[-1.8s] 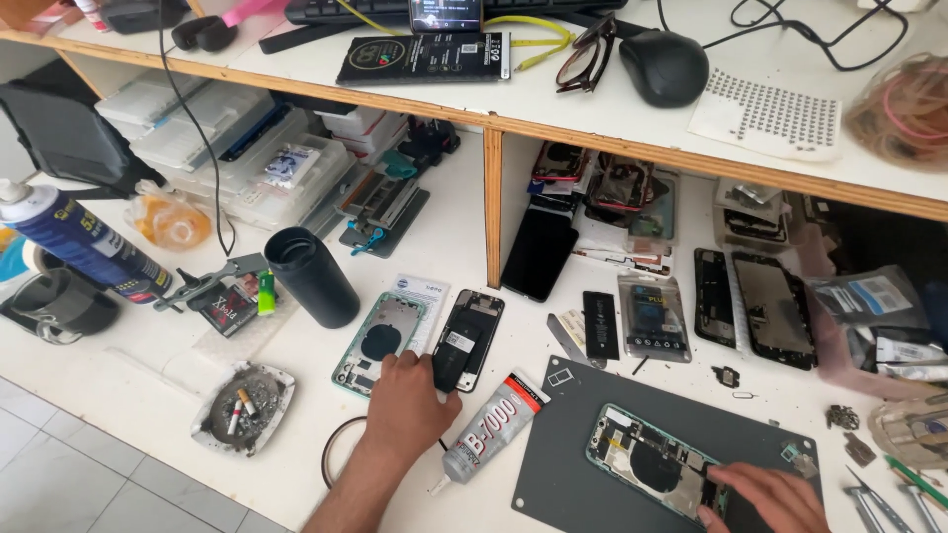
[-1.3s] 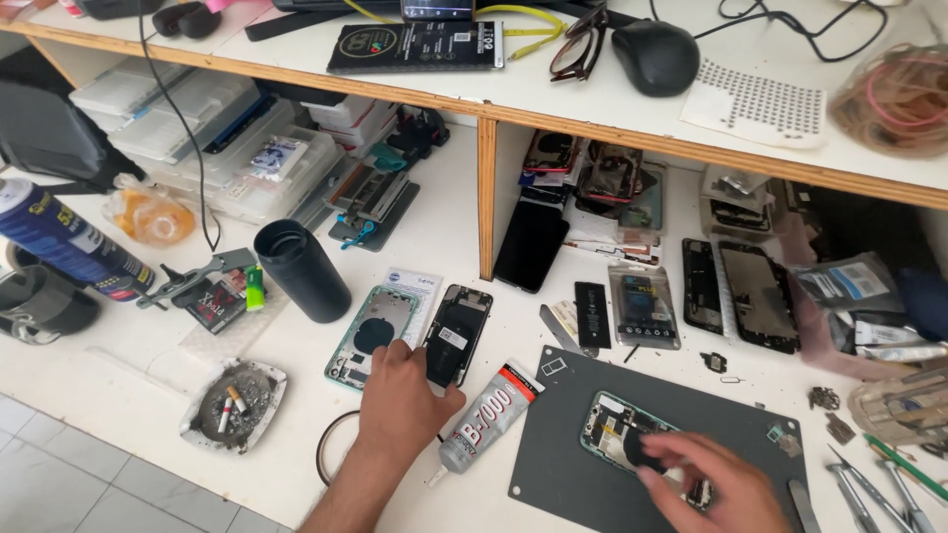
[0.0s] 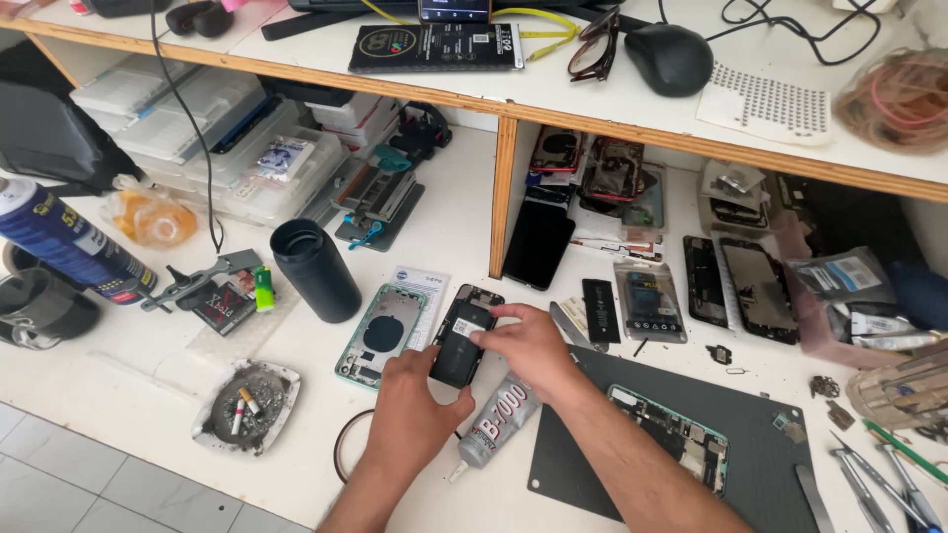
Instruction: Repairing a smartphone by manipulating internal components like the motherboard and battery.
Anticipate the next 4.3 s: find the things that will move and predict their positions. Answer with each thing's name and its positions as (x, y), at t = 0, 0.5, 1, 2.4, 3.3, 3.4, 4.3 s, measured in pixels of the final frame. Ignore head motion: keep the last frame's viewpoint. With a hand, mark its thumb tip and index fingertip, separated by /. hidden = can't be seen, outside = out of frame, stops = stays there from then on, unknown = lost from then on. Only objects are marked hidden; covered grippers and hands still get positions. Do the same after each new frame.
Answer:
black phone battery with white label: (462, 345) (576, 364) (659, 406) (671, 422) (661, 441) (648, 432) (618, 404)
left hand: (465, 390)/(436, 349) (567, 385)/(566, 373) (639, 408)/(649, 396) (656, 420)/(632, 399) (633, 459)/(636, 413) (619, 450)/(624, 406) (597, 429)/(593, 384)
right hand: (471, 335)/(487, 315) (593, 349)/(586, 341) (697, 426)/(680, 420) (692, 467)/(722, 417) (696, 488)/(715, 425) (708, 486)/(726, 427) (678, 498)/(690, 447)

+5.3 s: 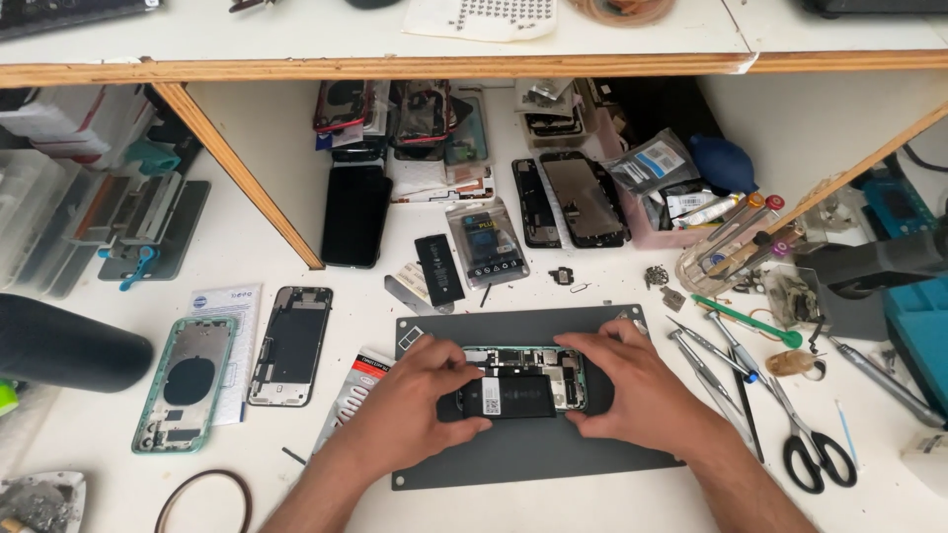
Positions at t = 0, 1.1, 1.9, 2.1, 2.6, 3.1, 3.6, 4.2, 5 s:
black phone battery with white label: (508, 397) (524, 386) (523, 387) (522, 388) (519, 388) (520, 387) (520, 390) (517, 342) (505, 356)
opened mint green iPhone with motherboard: (521, 381) (527, 378) (526, 378) (525, 379) (521, 379) (521, 378) (518, 381) (520, 331) (514, 351)
left hand: (488, 426)/(482, 376) (501, 413)/(496, 365) (499, 413)/(492, 367) (499, 415)/(493, 361) (495, 414)/(462, 397) (492, 412)/(467, 394) (512, 434)/(477, 468) (500, 356)/(508, 341) (501, 356)/(517, 330)
right hand: (572, 422)/(557, 339) (574, 421)/(559, 350) (568, 417)/(556, 366) (568, 418)/(555, 366) (568, 418)/(555, 374) (566, 416)/(555, 374) (547, 428)/(540, 339) (516, 392)/(536, 327) (555, 348)/(516, 310)

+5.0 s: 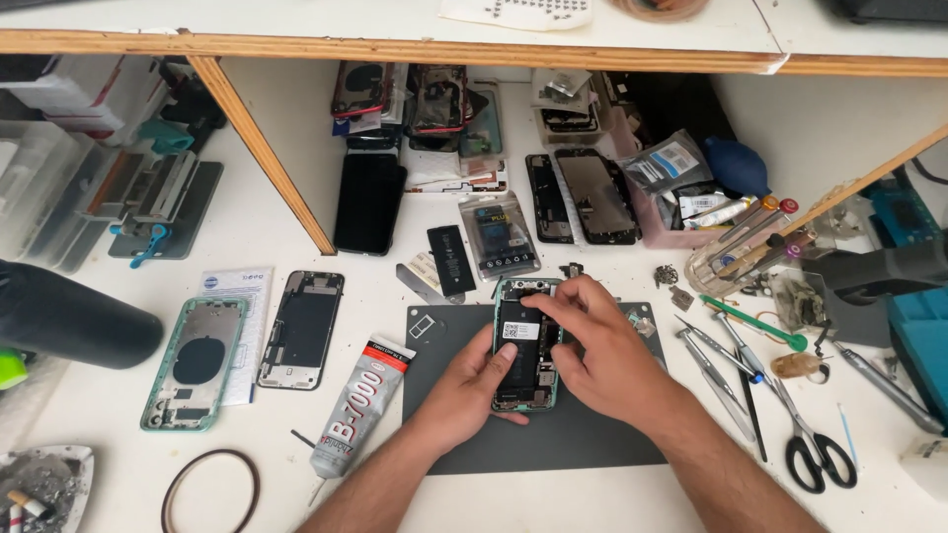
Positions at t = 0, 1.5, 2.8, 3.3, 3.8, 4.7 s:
black phone battery with white label: (517, 348) (505, 336) (496, 340) (492, 338) (502, 337) (513, 346)
opened mint green iPhone with motherboard: (526, 343) (514, 334) (508, 338) (502, 336) (510, 334) (523, 343)
small green SIM tray: (633, 317) (636, 311) (563, 368) hidden hidden hidden
left hand: (513, 347)/(528, 324) (517, 355)/(512, 312) (521, 367)/(508, 323) (516, 363)/(501, 320) (505, 352)/(503, 308) (520, 363)/(525, 326)
right hand: (567, 342)/(530, 303) (638, 313)/(638, 313) (566, 383)/(569, 374) (555, 395)/(550, 369) (555, 387)/(550, 351) (538, 386)/(553, 346)

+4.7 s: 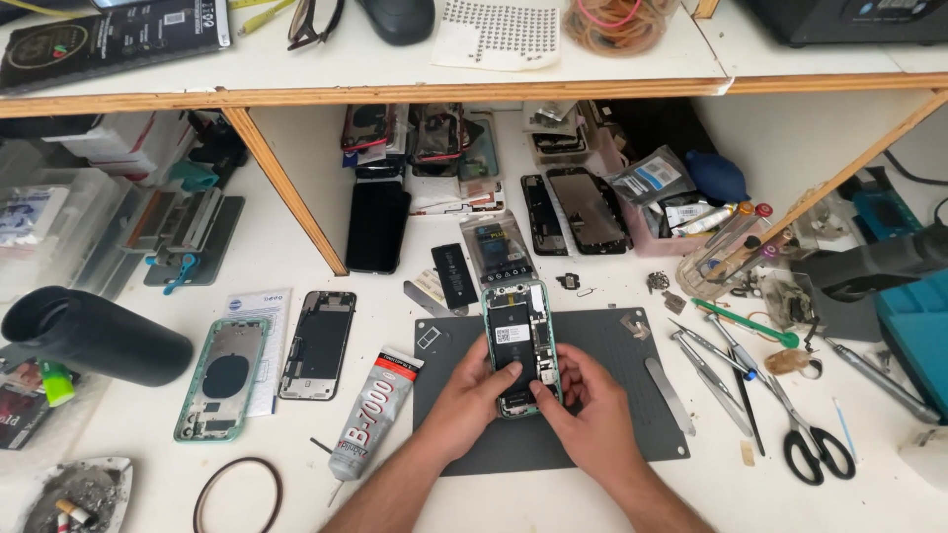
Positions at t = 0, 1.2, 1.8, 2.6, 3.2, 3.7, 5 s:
black phone battery with white label: (512, 349) (536, 377) (534, 391) (562, 448) (571, 423) (606, 385) hidden
opened mint green iPhone with motherboard: (521, 346) (539, 367) (535, 381) (559, 438) (568, 413) (603, 376) (692, 376)
left hand: (519, 365)/(523, 331) (504, 370)/(496, 319) (522, 378)/(489, 336) (481, 415)/(509, 405) (500, 392)/(531, 383) (527, 383)/(567, 358) (587, 393)/(582, 335)
right hand: (538, 387)/(550, 349) (530, 421)/(571, 360) (519, 422)/(563, 369) (589, 495)/(565, 409) (590, 473)/(537, 365) (620, 432)/(560, 324) (772, 421)/(606, 332)

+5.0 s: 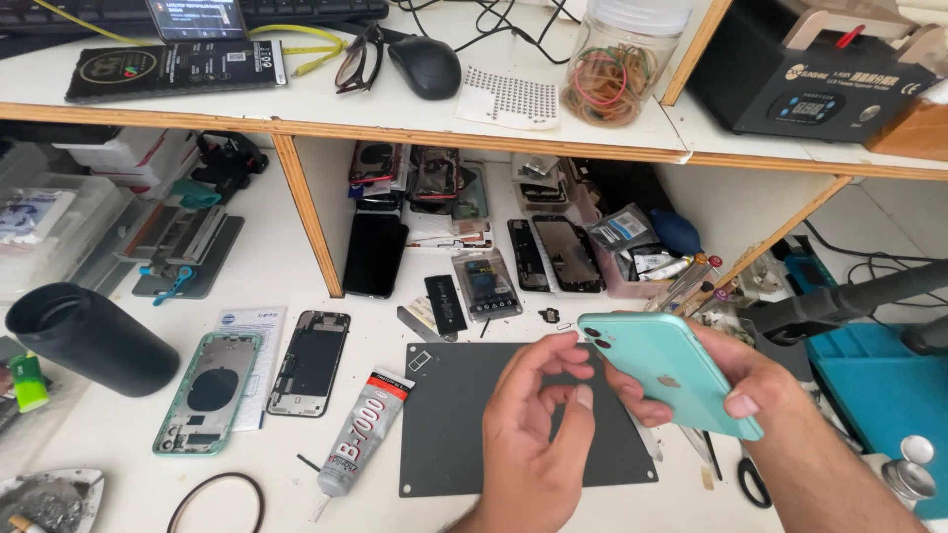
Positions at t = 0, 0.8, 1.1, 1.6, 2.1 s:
opened mint green iPhone with motherboard: (667, 373) (649, 381) (651, 382) stops
left hand: (580, 391)/(577, 341) (580, 356)/(563, 328) (587, 362)/(562, 336) (574, 356)/(566, 337) (582, 359)/(564, 338)
right hand: (728, 400)/(595, 342) (703, 404)/(576, 342) (708, 399)/(581, 367) (710, 390)/(589, 360) (707, 392)/(591, 368)

